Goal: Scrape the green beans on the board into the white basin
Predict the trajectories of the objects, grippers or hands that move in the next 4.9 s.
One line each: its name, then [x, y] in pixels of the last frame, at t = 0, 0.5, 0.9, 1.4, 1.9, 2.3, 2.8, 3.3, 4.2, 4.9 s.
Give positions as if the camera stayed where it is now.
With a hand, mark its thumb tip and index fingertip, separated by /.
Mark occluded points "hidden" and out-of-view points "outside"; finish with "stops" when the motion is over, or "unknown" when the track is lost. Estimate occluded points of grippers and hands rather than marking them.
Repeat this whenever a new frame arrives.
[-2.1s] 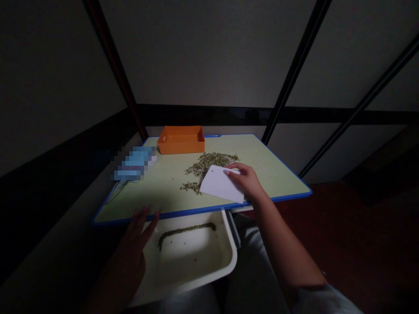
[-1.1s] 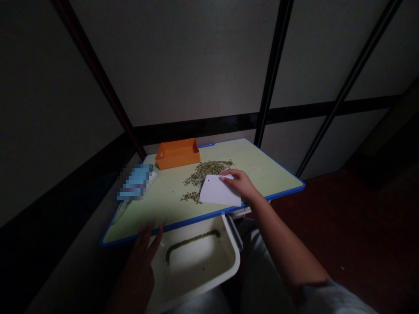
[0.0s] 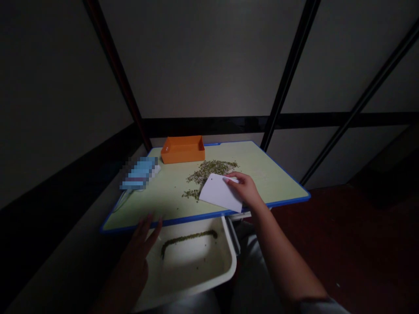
white plastic scraper: [221, 192] [221, 192] [220, 194] [216, 195] [211, 202] [223, 190] [222, 192] [223, 192] [220, 192] [219, 192]
right hand: [225, 179]/[224, 179] [225, 178]/[224, 178] [224, 181]/[224, 180] [220, 182]/[221, 182] [213, 187]/[212, 185] [228, 177]/[228, 176] [227, 179]/[227, 179] [227, 179]/[227, 178] [225, 180]/[225, 178] [223, 180]/[223, 178]

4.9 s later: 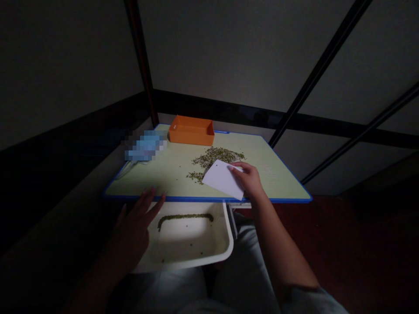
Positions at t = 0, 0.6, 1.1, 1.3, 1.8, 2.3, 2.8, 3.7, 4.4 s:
white plastic scraper: [223, 179] [222, 179] [219, 184] [219, 186] [221, 179] [219, 179] [220, 181] [217, 179] [210, 184]
right hand: [230, 168]/[229, 166] [228, 167]/[227, 167] [224, 171]/[223, 170] [223, 174]/[222, 172] [228, 168]/[228, 166] [226, 168]/[225, 166] [225, 169]/[225, 167] [223, 167]/[223, 166] [214, 172]/[213, 170]

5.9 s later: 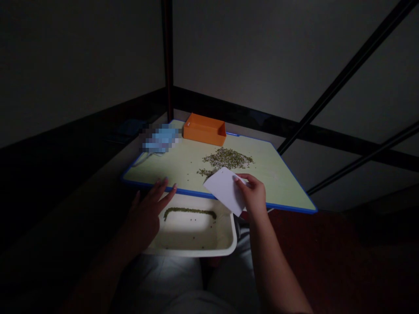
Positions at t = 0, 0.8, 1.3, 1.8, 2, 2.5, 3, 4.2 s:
white plastic scraper: [225, 189] [232, 187] [237, 186] [267, 184] [257, 186] [242, 190] [240, 189] [238, 188]
left hand: [150, 215]/[174, 189] [152, 208]/[173, 187] [152, 207]/[173, 187] [151, 208]/[172, 187] [150, 208]/[173, 187] stops

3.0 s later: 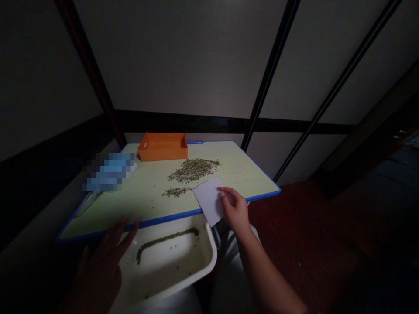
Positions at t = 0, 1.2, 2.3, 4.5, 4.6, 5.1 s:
white plastic scraper: [211, 199] [209, 198] [207, 201] [215, 182] [220, 180] [226, 178]
right hand: [222, 194]/[218, 189] [221, 194]/[219, 188] [216, 199]/[216, 191] [220, 198]/[209, 183] [225, 195]/[215, 180] [232, 192]/[222, 179]

